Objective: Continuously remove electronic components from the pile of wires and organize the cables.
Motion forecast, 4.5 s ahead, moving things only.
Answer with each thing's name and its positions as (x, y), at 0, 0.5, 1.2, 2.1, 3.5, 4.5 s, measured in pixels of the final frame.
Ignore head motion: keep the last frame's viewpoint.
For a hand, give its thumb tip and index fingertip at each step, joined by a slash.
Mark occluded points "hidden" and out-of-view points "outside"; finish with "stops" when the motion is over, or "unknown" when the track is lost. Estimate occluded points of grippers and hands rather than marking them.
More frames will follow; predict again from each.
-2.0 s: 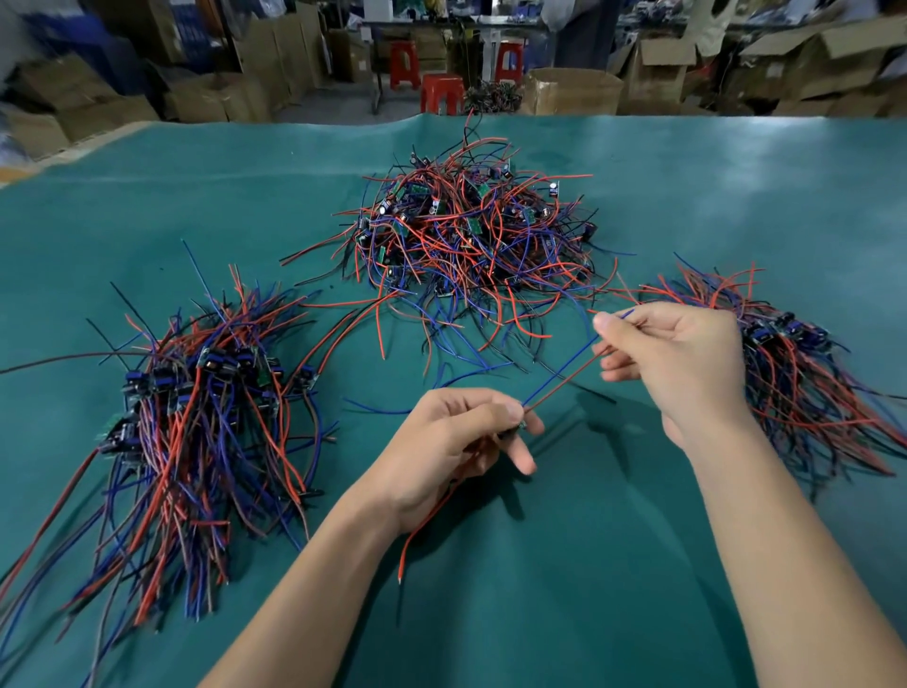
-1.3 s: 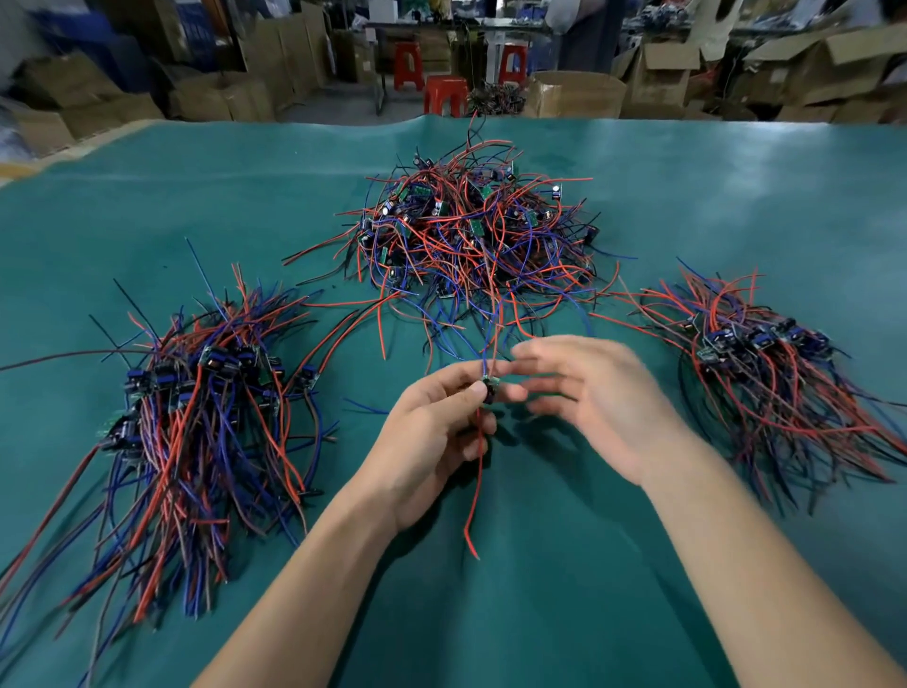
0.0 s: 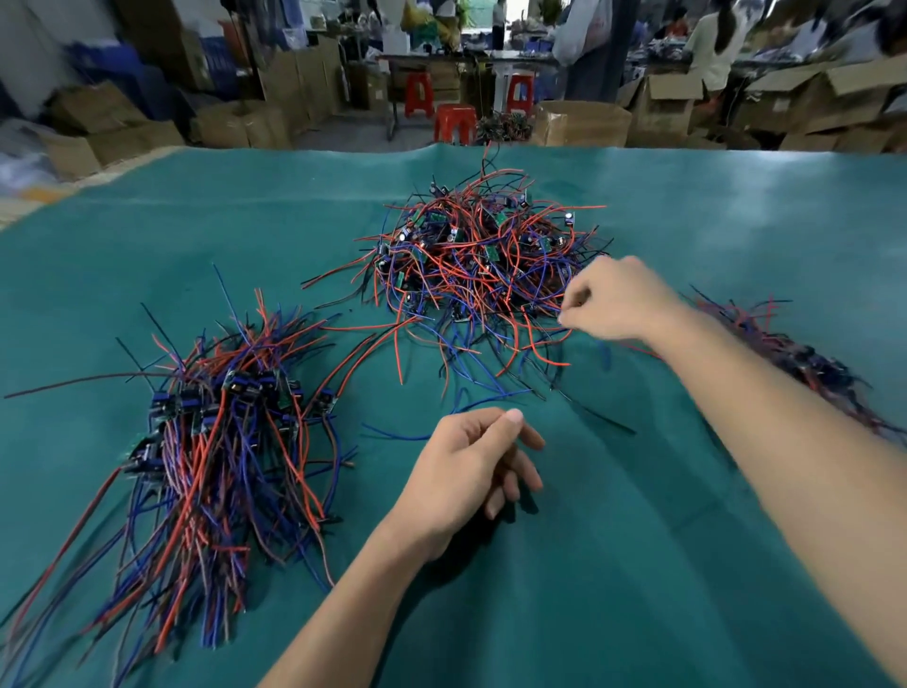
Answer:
small circuit board with wires: hidden (575, 331) (499, 424) (467, 409) hidden hidden
left hand: (516, 412)/(538, 447) (512, 410)/(531, 429) (496, 401)/(529, 423) (478, 388)/(489, 419) (512, 436)/(526, 429) (501, 412)/(515, 408)
right hand: (562, 319)/(573, 322) (563, 330)/(571, 335) (513, 387)/(525, 423) (572, 335)/(547, 367) (577, 338)/(569, 336) (535, 398)/(552, 400)

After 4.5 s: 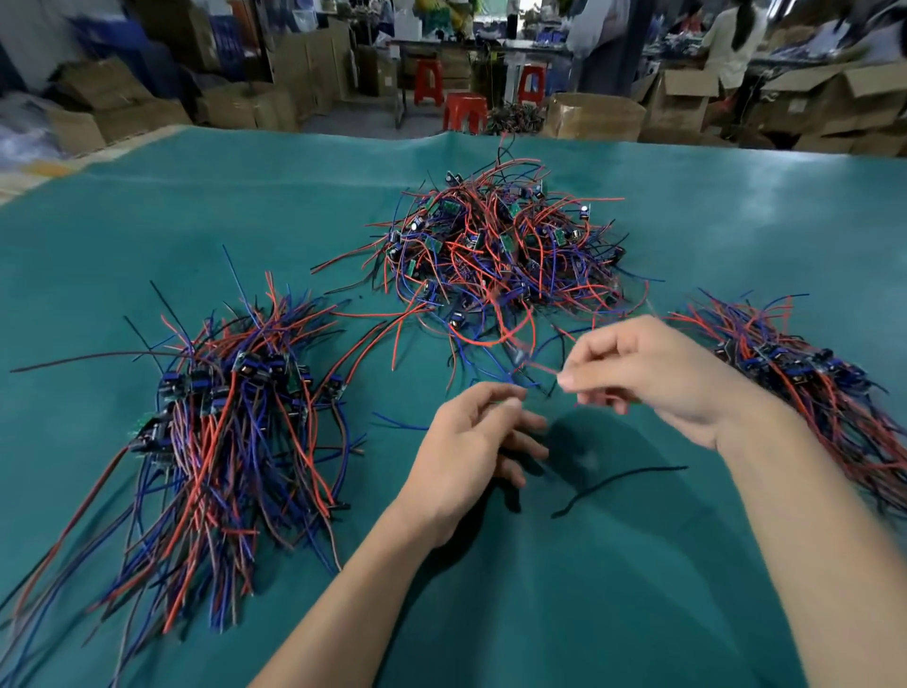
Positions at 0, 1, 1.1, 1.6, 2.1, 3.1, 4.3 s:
small circuit board with wires: (522, 362) (588, 379) (577, 394) (518, 403) (531, 412) (497, 385) (667, 275)
left hand: (513, 405)/(527, 401) (519, 394)/(527, 402) (537, 399)/(550, 416) (537, 409)/(550, 439) (536, 425)/(541, 462) (505, 405)/(523, 398) (538, 434)/(558, 450)
right hand: (550, 392)/(567, 394) (594, 364)/(574, 327) (579, 375)/(552, 345) (516, 387)/(515, 388) (542, 380)/(550, 367) (554, 363)/(551, 393) (653, 254)/(646, 265)

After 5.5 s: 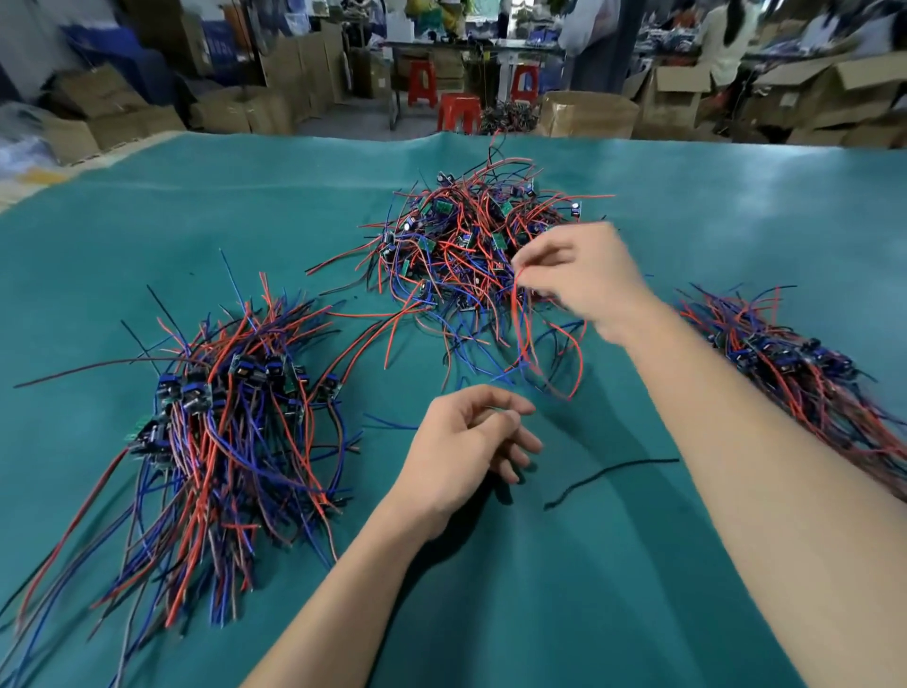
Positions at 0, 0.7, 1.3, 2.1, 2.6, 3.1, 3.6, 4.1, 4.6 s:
small circuit board with wires: (527, 285) (518, 388) (505, 396) (768, 278) hidden hidden hidden hidden hidden
small circuit board with wires: hidden hidden hidden hidden hidden hidden (504, 385) (511, 399) (517, 412)
left hand: (508, 418)/(525, 418) (518, 404)/(532, 409) (511, 399)/(528, 423) (543, 437)/(560, 464) (524, 431)/(544, 437) (522, 431)/(543, 434) (495, 379)/(520, 385) (536, 422)/(523, 387) (502, 406)/(522, 382)
right hand: (520, 282)/(515, 269) (519, 368)/(521, 371) (496, 375)/(489, 388) (766, 253)/(744, 281) (579, 291)/(582, 290) (500, 265)/(512, 275) (500, 400)/(512, 404) (508, 387)/(529, 393) (518, 403)/(526, 398)

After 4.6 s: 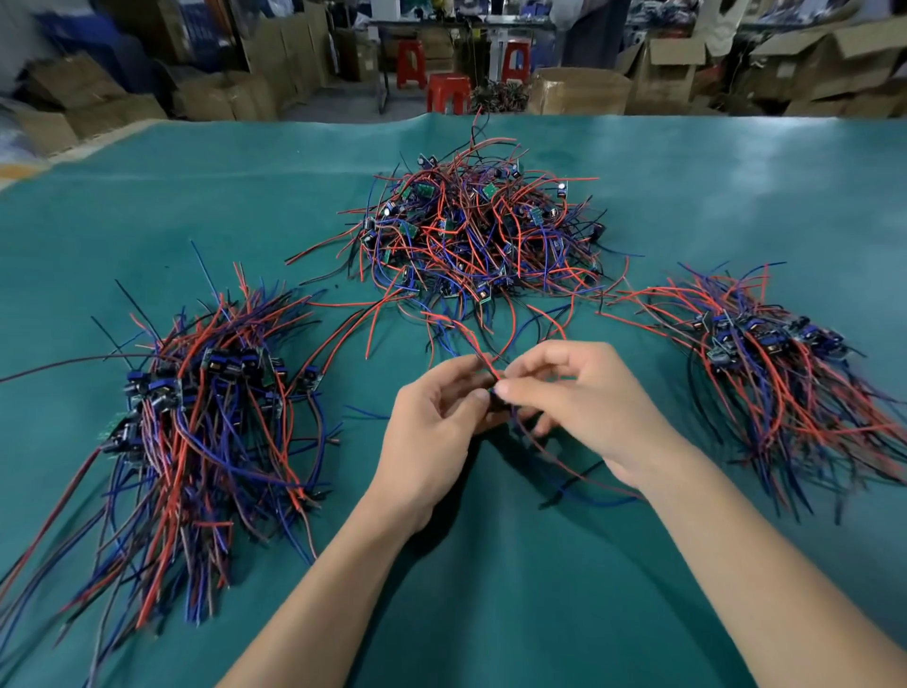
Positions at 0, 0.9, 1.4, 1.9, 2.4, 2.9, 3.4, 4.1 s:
small circuit board with wires: (497, 397) (494, 370) (511, 389) (526, 403) (488, 363) (523, 341) (711, 215) (706, 323)
left hand: (483, 392)/(501, 367) (509, 378)/(502, 396) (516, 402)/(507, 417) (526, 421)/(520, 426) (503, 397)/(509, 395) (513, 399)/(517, 405) (509, 399)/(522, 403) (455, 405)/(483, 392)
right hand: (498, 389)/(506, 384) (503, 351)/(510, 363) (566, 305)/(572, 315) (634, 290)/(635, 297) (475, 374)/(495, 395) (507, 349)/(519, 357) (696, 211)/(706, 223) (713, 314)/(749, 318)

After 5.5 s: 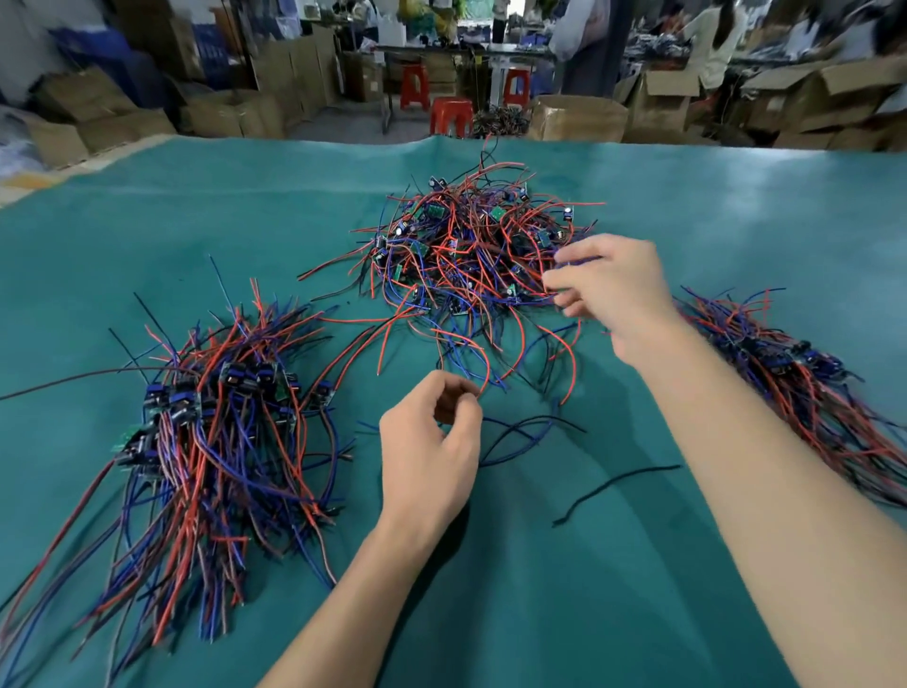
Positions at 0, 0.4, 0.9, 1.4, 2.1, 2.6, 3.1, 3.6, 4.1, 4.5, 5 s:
small circuit board with wires: (558, 272) (518, 388) (520, 402) (510, 386) (595, 328) (762, 265) hidden hidden hidden hidden hidden
small circuit board with wires: hidden hidden hidden hidden hidden hidden hidden (510, 296) (575, 260) (583, 339) (530, 416)
left hand: (465, 401)/(481, 403) (490, 387)/(513, 388) (527, 429)/(513, 402) (512, 409)/(512, 409) (532, 420)/(553, 442) (529, 416)/(533, 425) (473, 404)/(488, 411) (474, 404)/(491, 412) (473, 404)/(489, 414) (481, 390)/(495, 396) (535, 407)/(537, 444)
right hand: (543, 280)/(558, 260) (517, 381)/(514, 377) (520, 385)/(544, 366) (502, 400)/(509, 389) (601, 331)/(597, 327) (748, 262)/(756, 261) (517, 300)/(497, 287) (497, 296)/(515, 293) (567, 251)/(577, 250) (590, 342)/(561, 329) (513, 398)/(518, 393)

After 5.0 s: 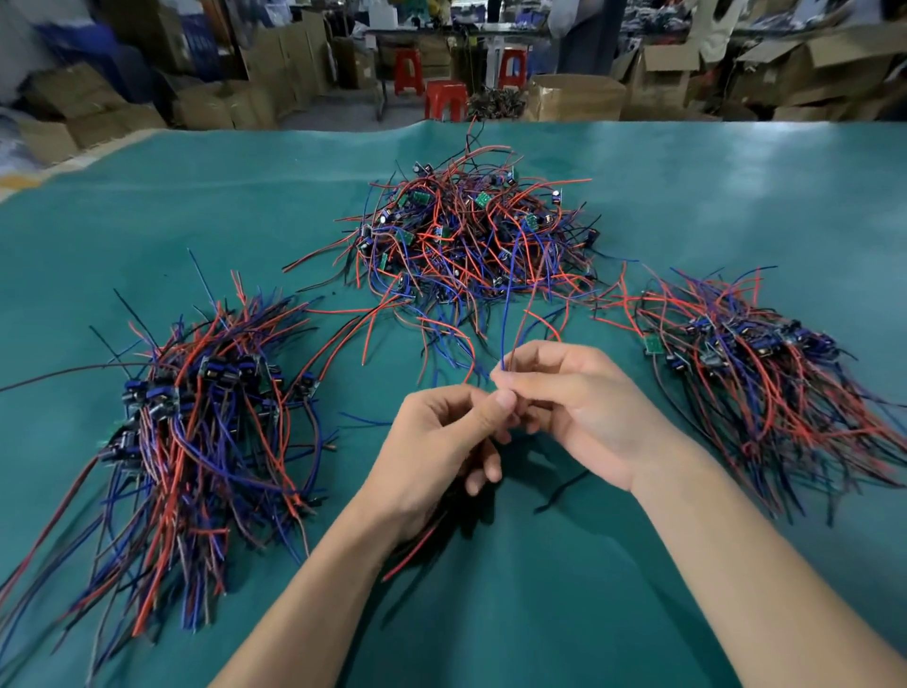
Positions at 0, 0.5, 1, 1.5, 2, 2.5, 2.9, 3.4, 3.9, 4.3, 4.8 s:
small circuit board with wires: (510, 401) (516, 407) (527, 425) (500, 395) (502, 379) (584, 330) (634, 153) (266, 347) stops
small circuit board with wires: hidden hidden hidden hidden hidden hidden hidden hidden hidden (590, 152) (506, 381)
left hand: (514, 393)/(518, 429) (515, 397)/(496, 441) (531, 421)/(507, 462) (489, 407)/(510, 412) (503, 400)/(509, 428) (518, 425)/(538, 443) (510, 429)/(531, 448) (503, 433)/(519, 434) (507, 428)/(517, 418) (500, 423)/(512, 412) (492, 388)/(521, 400)
right hand: (492, 383)/(497, 379) (539, 340)/(542, 348) (599, 313)/(601, 305) (613, 313)/(601, 327) (493, 396)/(504, 380) (576, 321)/(587, 331) (620, 124)/(632, 153) (315, 262)/(343, 276) (524, 273)/(518, 262) (581, 147)/(583, 129) (506, 384)/(493, 360)

